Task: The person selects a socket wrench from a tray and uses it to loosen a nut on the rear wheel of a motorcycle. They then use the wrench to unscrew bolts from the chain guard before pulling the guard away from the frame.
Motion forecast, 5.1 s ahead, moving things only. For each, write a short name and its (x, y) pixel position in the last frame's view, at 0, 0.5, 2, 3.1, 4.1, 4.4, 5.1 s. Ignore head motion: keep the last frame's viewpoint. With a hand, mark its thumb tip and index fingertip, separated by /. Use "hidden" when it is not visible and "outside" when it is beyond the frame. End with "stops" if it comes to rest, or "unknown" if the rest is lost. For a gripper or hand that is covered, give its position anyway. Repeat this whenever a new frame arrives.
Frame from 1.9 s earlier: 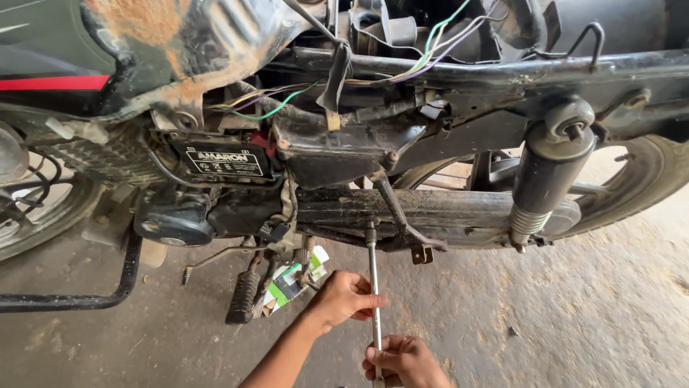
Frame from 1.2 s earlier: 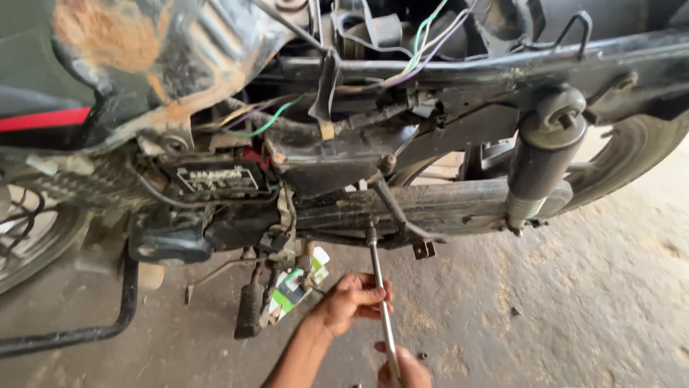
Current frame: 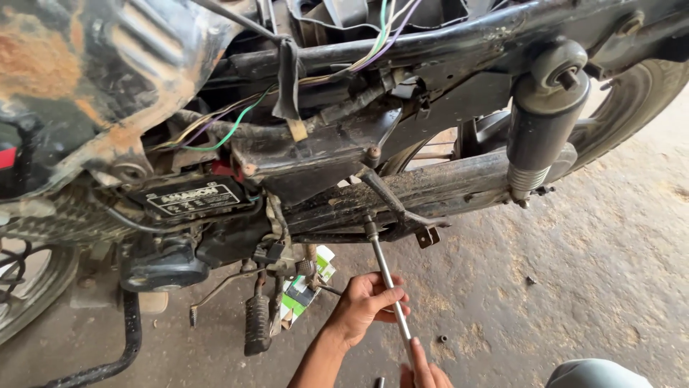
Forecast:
long steel socket extension bar: (395, 305) (394, 307) (385, 303) (381, 302) (383, 306) (383, 305) (383, 301)
left hand: (400, 292)/(403, 285) (395, 291)/(402, 275) (396, 301)/(393, 299) (387, 295)/(390, 287) (385, 291)/(397, 267) (380, 290)/(385, 272) (364, 248)/(362, 248)
right hand: (407, 366)/(417, 344) (401, 369)/(408, 346) (395, 364)/(398, 358) (386, 339)/(386, 344) (393, 334)/(382, 337) (393, 326)/(375, 332) (389, 320)/(385, 325)

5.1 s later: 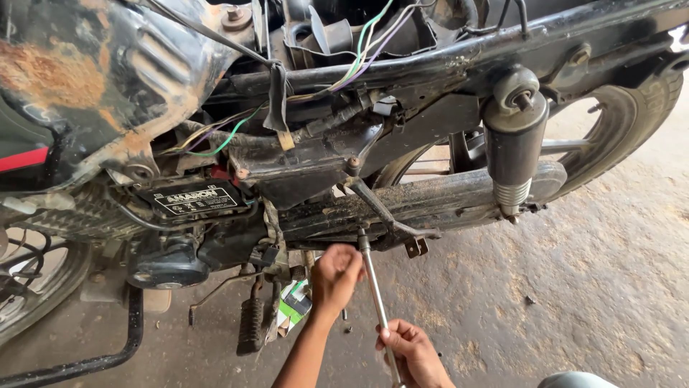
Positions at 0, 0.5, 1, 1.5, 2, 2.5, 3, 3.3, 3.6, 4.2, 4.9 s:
long steel socket extension bar: (380, 310) (384, 309) (403, 370) (403, 384) outside (427, 324) (459, 349) (486, 377) outside (557, 326) (562, 274)
small steel socket: (364, 241) (366, 245) (410, 322) (379, 308) (379, 308) (398, 281) (415, 287) (438, 295) (441, 326) (536, 243) (534, 209)
left hand: (362, 256)/(360, 257) (358, 233)/(370, 239) (404, 313)/(411, 307) (360, 330)/(356, 329) (374, 310)/(370, 302) (400, 286)/(397, 284) (412, 273)/(426, 284) (442, 283)/(440, 297) (446, 308)/(446, 328) (560, 251)/(551, 267) (549, 230)/(544, 236)
right hand: (385, 330)/(380, 335) (380, 340)/(391, 340) (404, 329)/(390, 342) (425, 315)/(410, 327) (425, 329)/(409, 343) (426, 337)/(421, 330) outside/(474, 375) outside outside (565, 363)/(547, 348) (584, 301)/(561, 302)

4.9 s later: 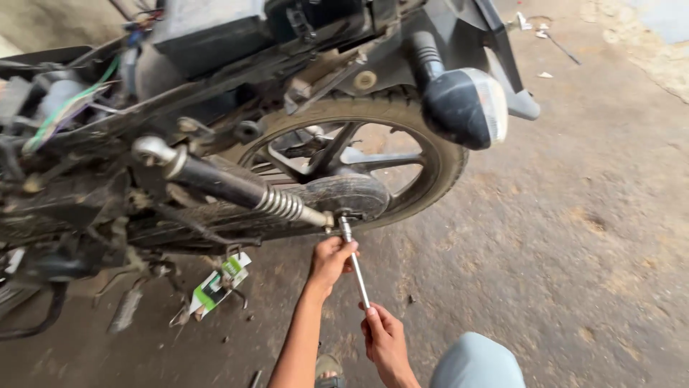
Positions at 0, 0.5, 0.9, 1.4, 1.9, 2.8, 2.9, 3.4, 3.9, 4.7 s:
long steel socket extension bar: (361, 282) (356, 289) (352, 271) (353, 272) (352, 272) (344, 270) (350, 272) (349, 271) (347, 275) (361, 297)
small steel socket: (343, 223) (343, 218) (341, 212) (343, 215) (342, 213) (337, 212) (342, 214) (340, 216) (337, 214) (351, 235)
left hand: (355, 243)/(356, 247) (353, 238)/(352, 243) (355, 260)/(351, 262) (349, 264)/(356, 250) (342, 268)/(356, 248) (334, 262)/(351, 247) (344, 265)/(356, 253) (335, 268)/(356, 253) (336, 263)/(353, 244) (340, 232)/(353, 227)
right hand: (371, 307)/(359, 306) (366, 300)/(350, 299) (352, 297)/(358, 300) (360, 306)/(358, 308) (362, 307)/(359, 309) (355, 298)/(346, 306) (358, 306)/(355, 310) (360, 302)/(354, 310) (355, 304)/(351, 312) (357, 307)/(356, 312)

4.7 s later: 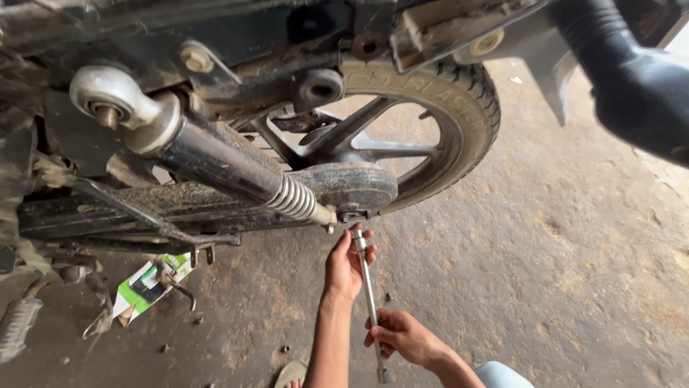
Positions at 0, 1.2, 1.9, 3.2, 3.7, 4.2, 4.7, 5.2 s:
long steel socket extension bar: (372, 313) (351, 302) (357, 304) (363, 309) (356, 312) (355, 312) (357, 346) (363, 370)
small steel socket: (360, 237) (338, 226) (345, 231) (342, 233) (342, 232) (343, 233) (356, 272) (354, 313)
left hand: (345, 232)/(359, 227) (349, 237)/(341, 235) (359, 271)/(356, 256) (356, 269)/(353, 263) (344, 262)/(354, 254) (342, 258)/(348, 242) (357, 288)/(356, 280) (359, 322)/(351, 321)
right hand: (369, 326)/(365, 330) (355, 307)/(341, 308) (357, 309)/(349, 313) (362, 306)/(346, 322) (357, 312)/(350, 323) (353, 313)/(347, 321) (367, 332)/(371, 329) (367, 280)/(370, 283)

